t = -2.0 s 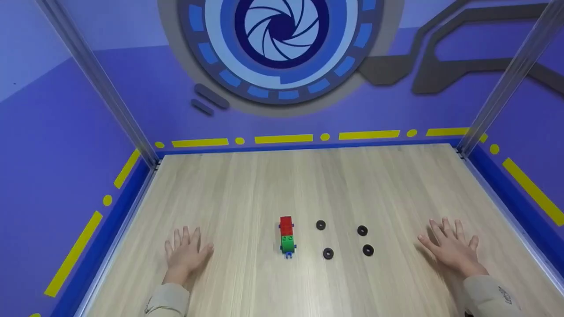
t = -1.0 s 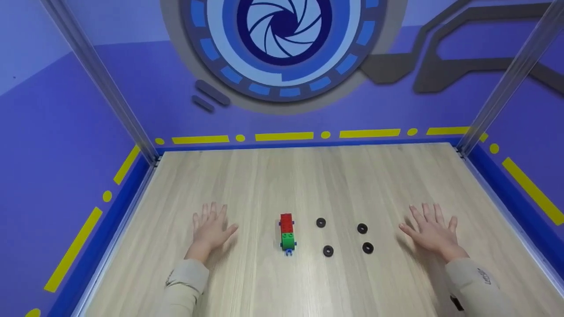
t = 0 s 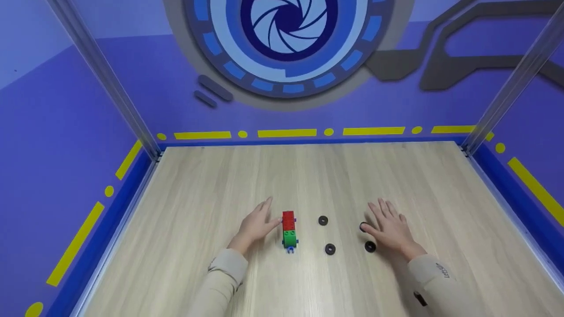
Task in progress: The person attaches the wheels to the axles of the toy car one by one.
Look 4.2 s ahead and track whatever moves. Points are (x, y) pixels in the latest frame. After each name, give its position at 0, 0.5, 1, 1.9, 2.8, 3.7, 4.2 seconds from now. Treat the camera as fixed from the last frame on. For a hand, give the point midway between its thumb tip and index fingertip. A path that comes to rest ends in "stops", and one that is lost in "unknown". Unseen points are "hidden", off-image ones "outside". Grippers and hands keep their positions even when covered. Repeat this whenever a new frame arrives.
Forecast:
left hand: (279, 210) (290, 214) (295, 217) (299, 223) (297, 226) (290, 224) (294, 222)
right hand: (369, 217) (361, 223) (361, 228) stops

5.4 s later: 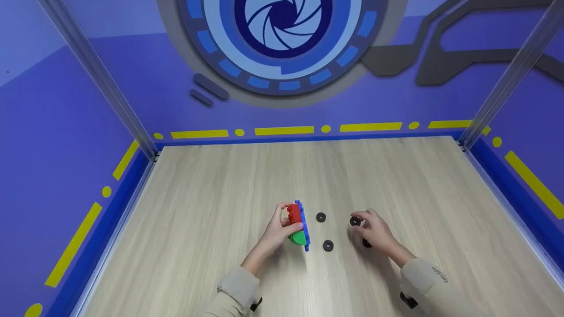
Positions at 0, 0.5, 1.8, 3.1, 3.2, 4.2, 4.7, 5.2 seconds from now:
red, green and blue toy car: (298, 225) (300, 227) (309, 232) stops
black toy wheel: (355, 221) (350, 222) (326, 219) (322, 221) stops
left hand: (300, 216) (303, 218) (316, 223) stops
right hand: (355, 224) (350, 225) (326, 223) (322, 226) (322, 226) (324, 228) (321, 227) (320, 226)

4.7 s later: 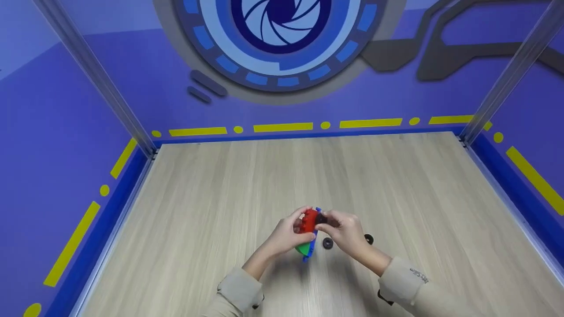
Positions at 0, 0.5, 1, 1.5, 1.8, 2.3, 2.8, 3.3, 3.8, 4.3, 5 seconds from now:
black toy wheel: (321, 219) (320, 219) (317, 218) (316, 218) (316, 219) (316, 222) (315, 223) (309, 219) stops
left hand: (316, 223) (315, 222) (313, 222) (312, 222) (312, 223) (312, 225) (311, 227) (306, 225) stops
right hand: (320, 225) (319, 224) (315, 222) (315, 222) (315, 222) (315, 225) (320, 227) (343, 227) (354, 232) (363, 238) (369, 241)

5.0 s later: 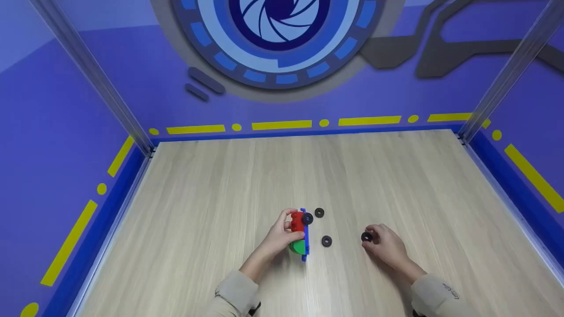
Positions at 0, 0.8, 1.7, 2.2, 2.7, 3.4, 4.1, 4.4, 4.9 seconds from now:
black toy wheel: (367, 237) (366, 237) (362, 230) (350, 232) (340, 234) (326, 241) (319, 246) (316, 247) (315, 248)
right hand: (368, 239) (368, 240) (362, 234) (351, 235) (342, 238) (328, 245) (321, 250) (318, 251) (316, 251)

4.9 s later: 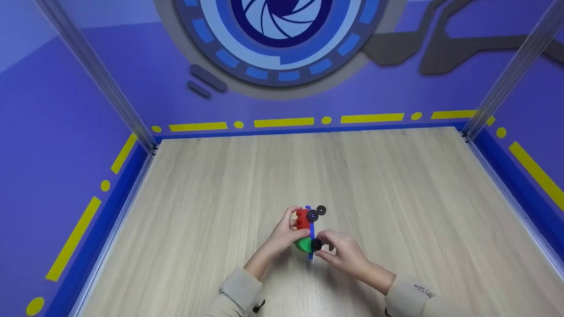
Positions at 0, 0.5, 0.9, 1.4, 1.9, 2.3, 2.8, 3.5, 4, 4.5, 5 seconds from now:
right hand: (317, 248) (318, 249) (319, 249) (319, 246) (316, 243) (315, 243) (314, 242) (316, 245) (318, 244) (319, 243) (324, 237)

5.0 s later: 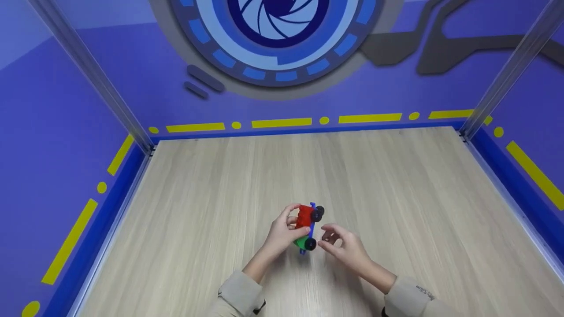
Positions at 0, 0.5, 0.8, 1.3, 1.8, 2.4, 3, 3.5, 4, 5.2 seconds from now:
red, green and blue toy car: (305, 227) (310, 231) (314, 235) (316, 237) (316, 237) (319, 231) (317, 230) (317, 231) (318, 228) (312, 229)
black toy wheel: (316, 216) (324, 225) (328, 239) (331, 243) (331, 246) hidden hidden hidden hidden hidden
black toy wheel: (310, 244) (310, 249) (310, 255) (309, 257) (306, 253) (308, 242) hidden hidden hidden hidden
left hand: (308, 218) (316, 223) (323, 231) (325, 235) (323, 234) (311, 224) (312, 227) (313, 228) (309, 221) (309, 218)
right hand: (322, 238) (329, 227) (328, 227) (328, 232) (330, 236) (335, 234) (334, 233) (334, 235) (334, 237) (325, 243)

